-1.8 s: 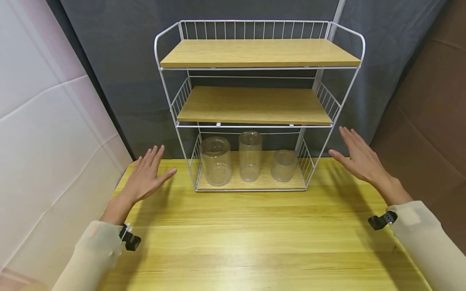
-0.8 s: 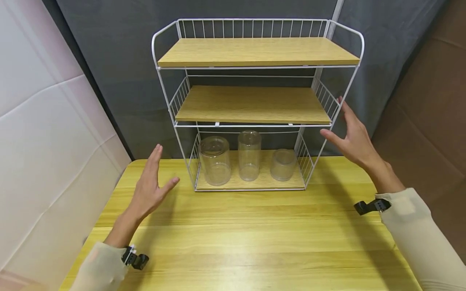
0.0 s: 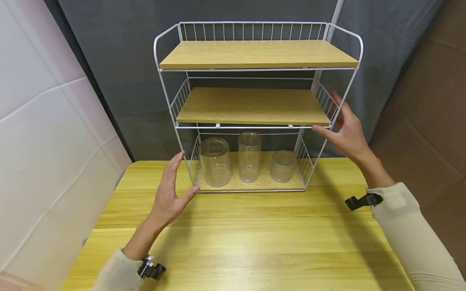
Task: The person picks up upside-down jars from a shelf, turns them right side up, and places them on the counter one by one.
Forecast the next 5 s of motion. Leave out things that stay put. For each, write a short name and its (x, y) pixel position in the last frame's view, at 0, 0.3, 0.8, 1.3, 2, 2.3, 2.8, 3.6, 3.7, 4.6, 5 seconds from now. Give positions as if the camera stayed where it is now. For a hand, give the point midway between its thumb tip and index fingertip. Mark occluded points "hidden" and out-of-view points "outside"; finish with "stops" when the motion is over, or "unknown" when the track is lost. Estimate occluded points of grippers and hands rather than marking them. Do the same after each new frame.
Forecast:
large wide clear jar: (216, 162) (216, 162) (216, 162) (216, 162) (216, 161) (216, 161) (217, 163) (221, 171) (221, 172) (237, 170) (247, 167)
left hand: (181, 169) (192, 169) (200, 160) (201, 152) (202, 149) (203, 149) (204, 150) (206, 159) (206, 160) stops
right hand: (311, 111) (310, 112) (310, 113) (310, 113) (310, 113) (310, 113) (310, 114) (315, 127) (316, 132) (269, 178) (264, 177)

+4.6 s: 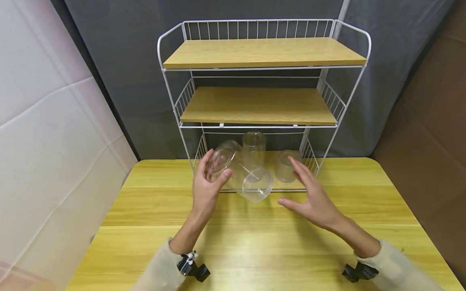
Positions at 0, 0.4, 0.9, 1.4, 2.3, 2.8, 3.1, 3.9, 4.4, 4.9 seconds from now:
large wide clear jar: (241, 171) (251, 168) (256, 170) (267, 168) (301, 179) (313, 184) (320, 187) (340, 193) stops
left hand: (211, 160) (213, 158) (216, 163) (228, 170) (183, 144) (169, 124) (172, 117) (181, 111) stops
right hand: (274, 178) (268, 177) (269, 177) (284, 167) (300, 172) (306, 177) (312, 179) (333, 184) stops

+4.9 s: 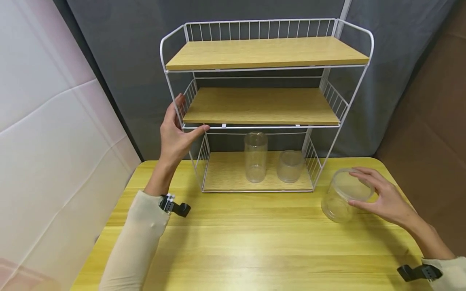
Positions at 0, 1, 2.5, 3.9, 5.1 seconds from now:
tall narrow clear jar: (256, 158) (256, 158) (256, 157) (253, 166) (265, 168)
left hand: (186, 113) (187, 114) (187, 114) (181, 119) (225, 171)
right hand: (337, 187) (299, 174) (247, 142) (242, 154) (275, 156)

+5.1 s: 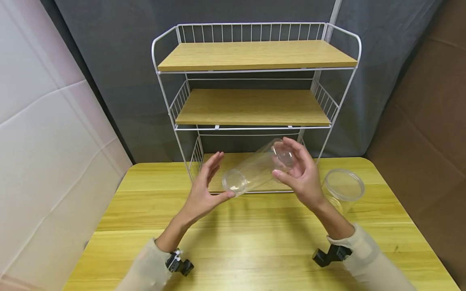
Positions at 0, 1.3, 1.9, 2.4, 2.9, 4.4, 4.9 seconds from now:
tall narrow clear jar: (258, 168) (229, 173) (209, 185) (189, 190) (173, 192) (166, 192) (166, 192)
left hand: (218, 172) (210, 164) (196, 174) (175, 177) (158, 176) (151, 176) (172, 171)
right hand: (268, 156) (265, 169) (310, 145) (322, 125) (315, 114) (308, 114) (308, 114)

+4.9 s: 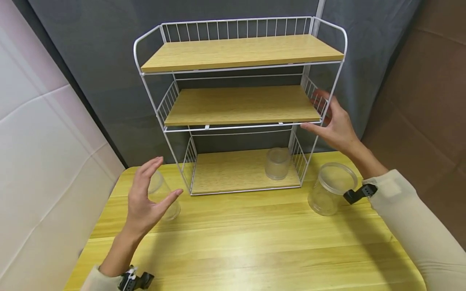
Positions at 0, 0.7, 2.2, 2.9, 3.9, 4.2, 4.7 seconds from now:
small frosted jar: (277, 163) (277, 163) (277, 164) (277, 164) (262, 168) (259, 170) (255, 172)
left hand: (163, 175) (222, 164) (264, 157) (266, 157) (253, 162) (248, 163) (241, 167)
right hand: (298, 110) (298, 109) (298, 110) (298, 110) (304, 111) (309, 119) (302, 145)

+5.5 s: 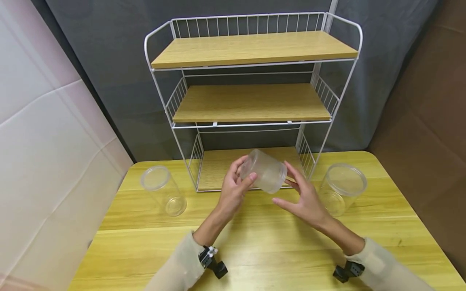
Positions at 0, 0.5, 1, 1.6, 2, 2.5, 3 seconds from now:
small frosted jar: (264, 171) (267, 173) (264, 177) (259, 187) (257, 194) (255, 197) (255, 198)
left hand: (242, 166) (243, 169) (243, 180) (241, 192) (240, 198) stops
right hand: (269, 180) (270, 177) (264, 176) (251, 186) (248, 193) (246, 196) (246, 196)

